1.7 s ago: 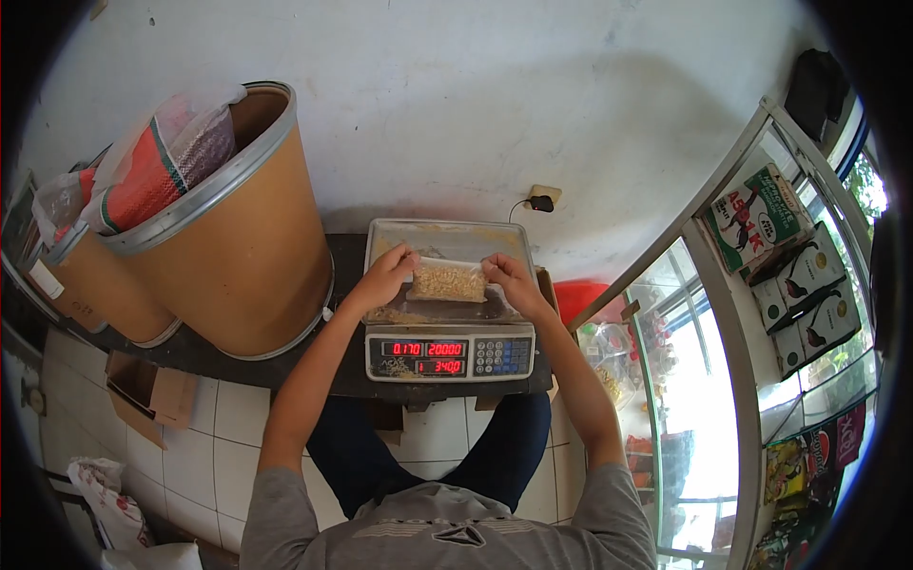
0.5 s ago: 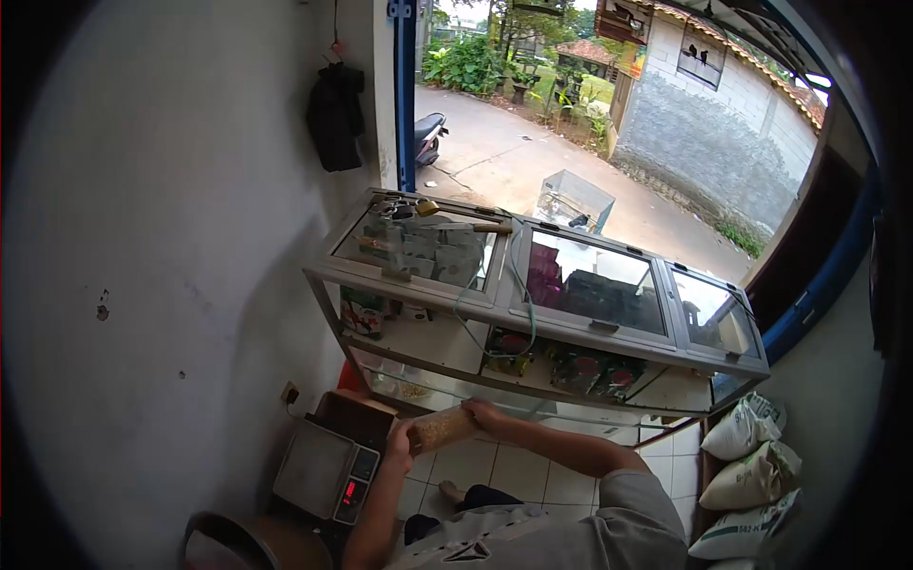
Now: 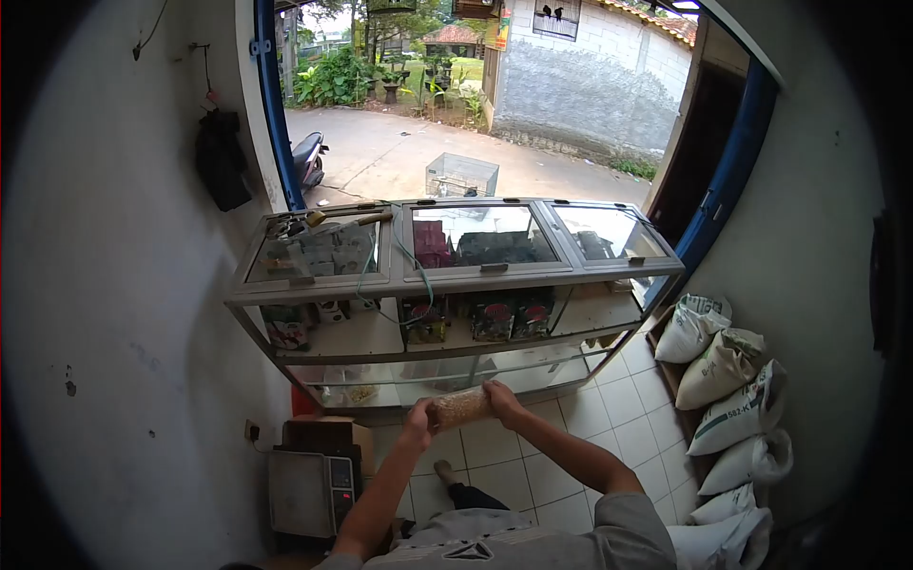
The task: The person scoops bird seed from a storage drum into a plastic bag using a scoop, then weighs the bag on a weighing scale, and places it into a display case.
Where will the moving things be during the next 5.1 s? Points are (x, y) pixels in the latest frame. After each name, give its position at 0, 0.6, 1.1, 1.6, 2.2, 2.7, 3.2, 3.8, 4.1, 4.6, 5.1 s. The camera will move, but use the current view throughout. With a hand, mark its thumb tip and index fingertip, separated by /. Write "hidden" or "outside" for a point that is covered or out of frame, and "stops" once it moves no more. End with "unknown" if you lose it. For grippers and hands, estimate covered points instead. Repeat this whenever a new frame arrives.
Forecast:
clear plastic bag of bird seed: (461, 409) (507, 427) (568, 414) (619, 395) (620, 354) (614, 326) (600, 295) (595, 290) stops
left hand: (428, 398)/(435, 402) (476, 411)/(480, 414) (540, 399)/(542, 402) (602, 380)/(602, 385) (603, 338)/(602, 344) (598, 313)/(597, 319) (583, 293)/(579, 298) (578, 286)/(570, 288) (569, 295)/(562, 295) (568, 299)/(559, 297) (571, 292)/(561, 290)
right hand: (484, 382)/(479, 386) (538, 402)/(531, 411) (595, 391)/(588, 399) (636, 375)/(630, 381) (636, 341)/(634, 348) (625, 314)/(625, 322) (613, 292)/(611, 290) (609, 277)/(610, 281) stops

